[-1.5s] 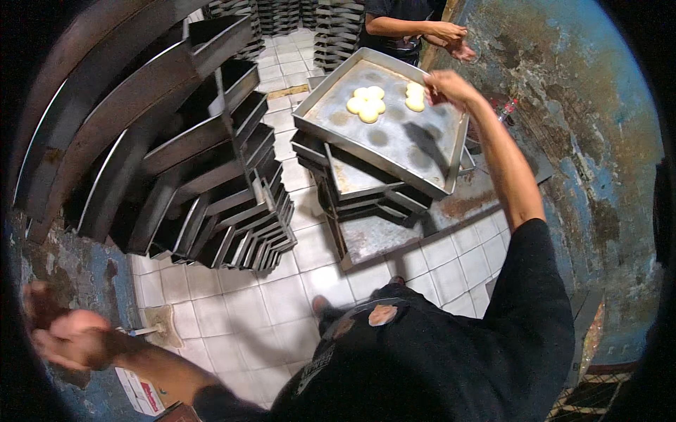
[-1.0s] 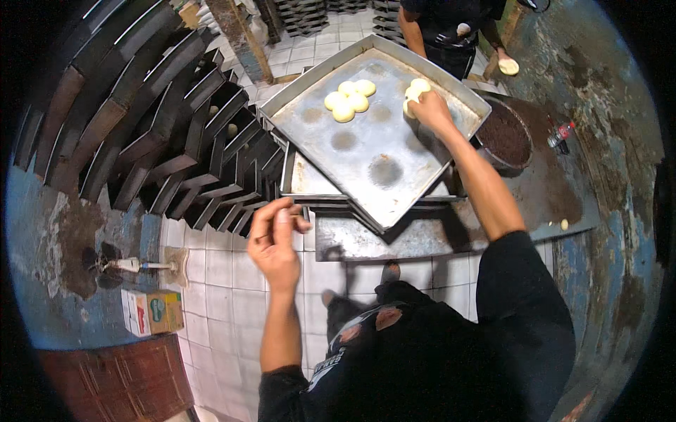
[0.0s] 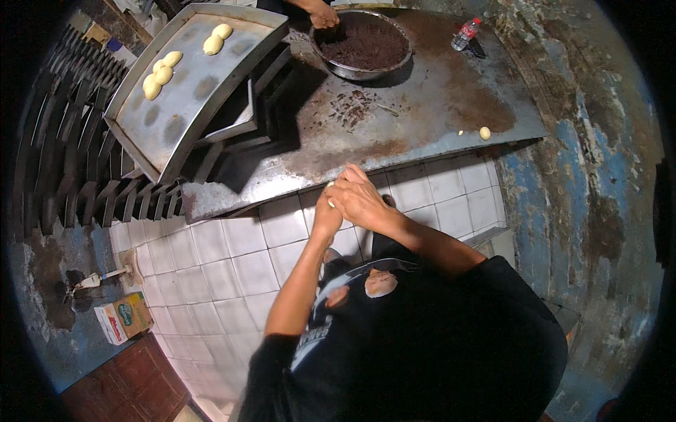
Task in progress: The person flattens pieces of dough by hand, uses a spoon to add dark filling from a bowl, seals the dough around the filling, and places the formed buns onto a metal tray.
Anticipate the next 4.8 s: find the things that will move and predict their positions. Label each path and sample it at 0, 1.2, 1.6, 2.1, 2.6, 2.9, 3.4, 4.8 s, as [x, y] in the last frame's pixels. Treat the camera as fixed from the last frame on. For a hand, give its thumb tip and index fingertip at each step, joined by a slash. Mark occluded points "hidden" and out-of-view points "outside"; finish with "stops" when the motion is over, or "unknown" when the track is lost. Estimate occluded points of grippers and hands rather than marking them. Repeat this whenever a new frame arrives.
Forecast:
pale dough ball: [332, 192] [339, 102] [339, 89] [357, 98] [413, 100] [427, 113] [405, 129] [167, 131]
metal spoon: [387, 109] hidden [360, 58] [382, 81] [410, 83] [430, 86] hidden hidden
left hand: [339, 194]/[339, 185] [353, 90]/[339, 83] [347, 78]/[332, 72] [373, 97]/[358, 82] [439, 93]/[428, 90] [455, 101]/[445, 94] [436, 126]/[400, 95] [152, 196]/[133, 188]
right hand: [331, 189]/[329, 182] [387, 71]/[389, 74] [375, 64]/[370, 66] [390, 91]/[388, 81] [437, 99]/[435, 78] [451, 103]/[446, 84] [430, 119]/[410, 94] [167, 66]/[170, 72]

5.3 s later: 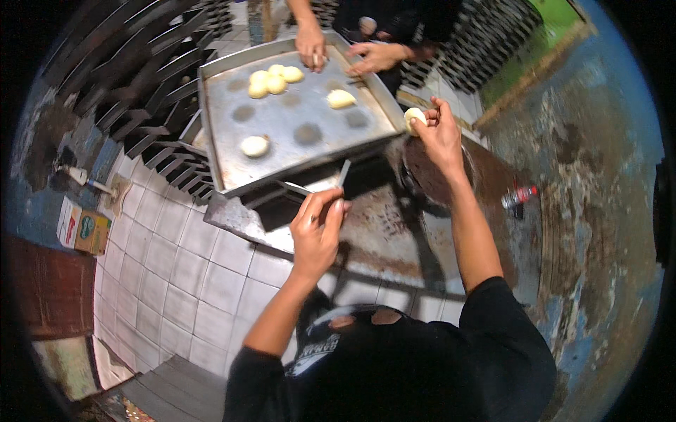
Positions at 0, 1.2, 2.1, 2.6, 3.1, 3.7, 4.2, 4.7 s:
pale dough ball: [414, 119] [405, 254] [395, 190] [397, 187] [399, 202] [438, 248] [438, 262] [399, 248]
metal spoon: hidden [418, 224] [424, 193] [424, 186] [430, 217] hidden hidden hidden
left hand: [337, 204]/[336, 190] [418, 261]/[415, 238] [408, 193]/[402, 178] [412, 188]/[403, 173] [409, 210]/[408, 194] [464, 254]/[459, 249] [464, 272]/[462, 260] [442, 260]/[438, 246]
right hand: [410, 123]/[425, 101] [421, 235]/[422, 230] [439, 192]/[433, 199] [439, 191]/[434, 194] [434, 223]/[438, 211] [458, 260]/[468, 243] [467, 274]/[478, 247] [456, 267]/[464, 242]

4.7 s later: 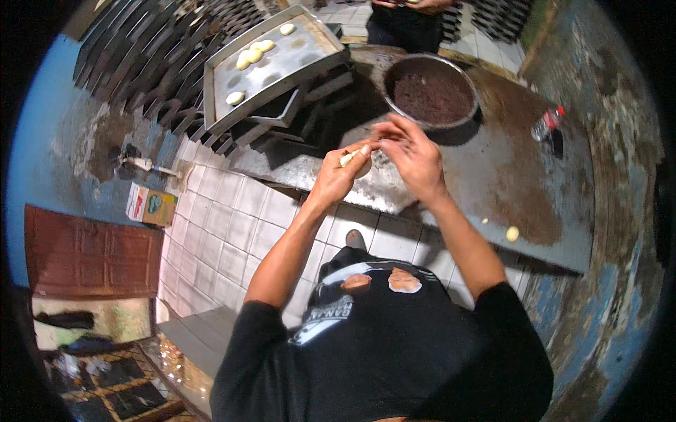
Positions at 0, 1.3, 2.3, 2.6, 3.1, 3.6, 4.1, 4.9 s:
pale dough ball: [350, 158] hidden [306, 58] stops
pale dough ball: [266, 45] [266, 45] [363, 114] [416, 174] [377, 175] [368, 122] [372, 113] [383, 129]
metal spoon: hidden hidden hidden [411, 151] [420, 155] [420, 116] [411, 108] [403, 132]
left hand: [369, 154]/[376, 146] [258, 90]/[248, 73] [342, 88]/[354, 104] [395, 155]/[402, 152] [388, 186]/[384, 153] [376, 126]/[369, 105] [382, 115]/[375, 104] [390, 134]/[388, 122]
right hand: [372, 156]/[377, 126] [292, 61]/[295, 47] [355, 112]/[361, 102] [423, 166]/[427, 157] [422, 168]/[425, 160] [426, 129]/[428, 133] [421, 115]/[422, 121] [413, 145]/[415, 135]

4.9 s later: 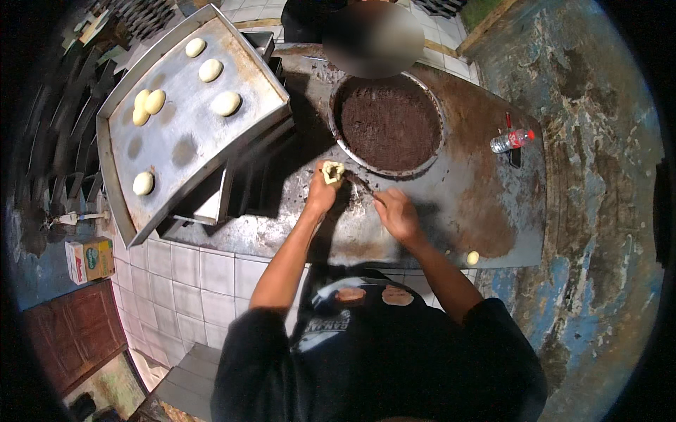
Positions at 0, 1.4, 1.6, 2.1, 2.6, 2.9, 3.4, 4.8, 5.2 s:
pale dough ball: [333, 172] [288, 266] [207, 198] [189, 170] [176, 149] stops
pale dough ball: [143, 100] [143, 100] [143, 100] [143, 100] [147, 85] [94, 95] [354, 255] [325, 153] [333, 157]
metal spoon: [363, 187] [367, 278] hidden hidden hidden hidden hidden [361, 144] [361, 184]
left hand: [343, 180]/[339, 164] [264, 264]/[288, 233] [193, 242]/[173, 211] [141, 235]/[117, 214] [112, 208]/[104, 192] [100, 193]/[95, 174] [355, 234]/[358, 241] [334, 157]/[326, 140] [336, 165]/[333, 149]
right hand: [377, 202]/[378, 189] [282, 265]/[269, 257] [193, 199]/[195, 188] [175, 165]/[169, 151] [140, 83]/[149, 78] [102, 103]/[110, 86] [361, 256]/[357, 242] [374, 153]/[370, 158] [375, 198]/[377, 187]

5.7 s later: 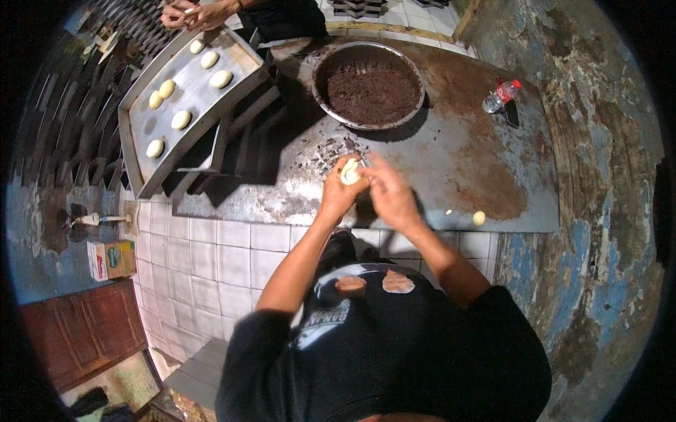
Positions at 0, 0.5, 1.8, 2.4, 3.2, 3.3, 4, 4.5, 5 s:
pale dough ball: [351, 172] [367, 193] [178, 163] [158, 130] [143, 102] stops
pale dough ball: [167, 89] [167, 89] [167, 89] [167, 89] [135, 105] [144, 112] [321, 219] [370, 223] [335, 216]
left hand: [372, 176]/[360, 161] [390, 191]/[385, 184] [137, 160]/[155, 142] [122, 213]/[119, 205] [136, 137]/[142, 118] [155, 135]/[165, 120] [288, 237]/[297, 236] [356, 204]/[365, 223] [343, 217]/[344, 204]
right hand: [374, 180]/[377, 153] [391, 190]/[416, 164] [147, 159]/[156, 169] [144, 111]/[147, 98] [136, 104]/[145, 87] [145, 110]/[154, 92] [321, 219]/[328, 201] [364, 233]/[362, 222] [353, 182]/[353, 180]

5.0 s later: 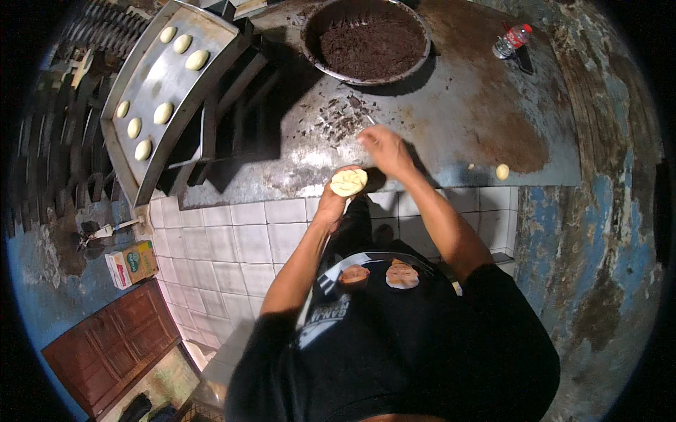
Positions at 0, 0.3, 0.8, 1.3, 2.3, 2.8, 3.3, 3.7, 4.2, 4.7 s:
pale dough ball: [349, 183] [314, 139] [299, 93] [323, 71] [354, 117] [385, 175] [294, 205] [185, 196] [126, 130] [160, 81]
metal spoon: [369, 118] [352, 120] [345, 75] [332, 80] hidden hidden hidden [386, 134] [386, 134] hidden
left hand: [358, 183]/[357, 169] [332, 148]/[322, 127] [314, 95]/[303, 82] [327, 75]/[315, 66] [380, 126]/[369, 112] [399, 177]/[395, 149] [311, 192]/[312, 161] [157, 182]/[184, 151] [110, 211]/[100, 200] [150, 207]/[142, 196]
right hand: [364, 144]/[363, 141] [362, 130]/[361, 127] [353, 76]/[355, 81] [342, 87]/[339, 78] [383, 120]/[377, 93] [395, 175]/[393, 135] [314, 193]/[298, 155] [174, 181]/[177, 182] [122, 124]/[132, 111] [162, 86]/[161, 74]

